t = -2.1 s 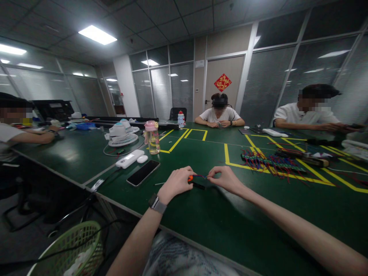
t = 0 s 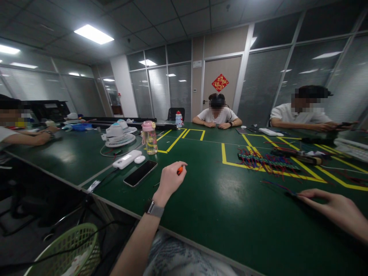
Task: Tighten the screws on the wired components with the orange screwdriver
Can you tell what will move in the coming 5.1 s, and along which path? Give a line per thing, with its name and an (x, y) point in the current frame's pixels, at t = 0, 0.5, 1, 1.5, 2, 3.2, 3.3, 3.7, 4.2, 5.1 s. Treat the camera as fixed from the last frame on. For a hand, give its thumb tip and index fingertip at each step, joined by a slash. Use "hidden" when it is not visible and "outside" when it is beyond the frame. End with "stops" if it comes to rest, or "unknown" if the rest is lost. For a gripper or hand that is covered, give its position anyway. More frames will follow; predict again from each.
right hand: (299, 199)/(300, 198) (299, 199)/(298, 200) (301, 202)/(297, 200) (302, 199)/(300, 200) (299, 199)/(297, 199) (299, 197)/(297, 197) (299, 197)/(296, 197) (313, 194)/(311, 193) (318, 196)/(316, 196) (301, 200)/(299, 198)

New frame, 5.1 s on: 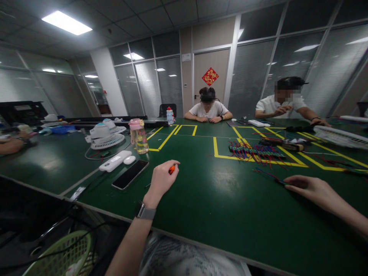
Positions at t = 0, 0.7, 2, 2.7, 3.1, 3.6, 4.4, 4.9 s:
right hand: (286, 185)/(284, 183) (287, 185)/(285, 183) (287, 186)/(284, 184) (285, 185)/(285, 188) (285, 186)/(288, 188) (286, 187)/(286, 181) (301, 183)/(300, 185) (295, 182)/(293, 181)

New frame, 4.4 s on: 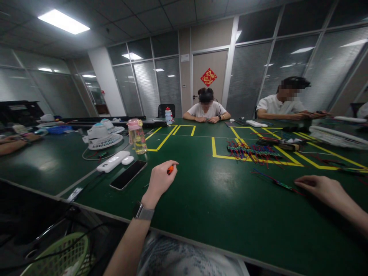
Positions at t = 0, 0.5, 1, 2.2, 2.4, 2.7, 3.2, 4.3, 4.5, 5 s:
small circuit board with red and blue wires: (283, 186) (283, 186) (281, 184) (278, 183) (277, 183) (278, 182) (278, 184) (277, 182) (279, 182) (281, 168)
right hand: (296, 182)/(296, 184) (291, 181)/(289, 181) (289, 183)/(286, 182) (284, 182)/(284, 186) (283, 183)/(283, 186) (284, 186)/(282, 187) (286, 187)/(284, 188) (287, 188)/(283, 189) (290, 189)/(284, 186) unknown

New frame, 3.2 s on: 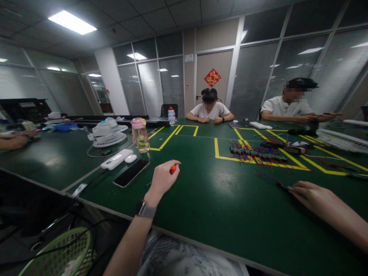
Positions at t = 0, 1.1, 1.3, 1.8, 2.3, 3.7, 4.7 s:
small circuit board with red and blue wires: (283, 188) (282, 186) (285, 186) (286, 171) (287, 161) (284, 160) hidden

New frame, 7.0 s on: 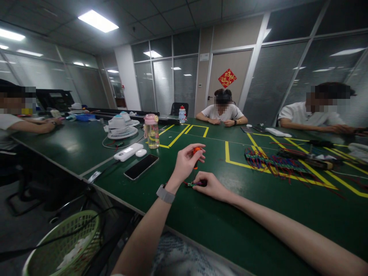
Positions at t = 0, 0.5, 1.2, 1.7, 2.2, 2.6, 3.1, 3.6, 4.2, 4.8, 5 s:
left hand: (203, 151)/(205, 147) (200, 149)/(204, 144) (198, 150)/(199, 145) (200, 151)/(201, 146) (198, 149)/(200, 145) (195, 147)/(200, 141) (195, 148)/(201, 141) (193, 147)/(198, 140) (198, 149)/(199, 142) (195, 148)/(198, 144) (193, 146)/(197, 139)

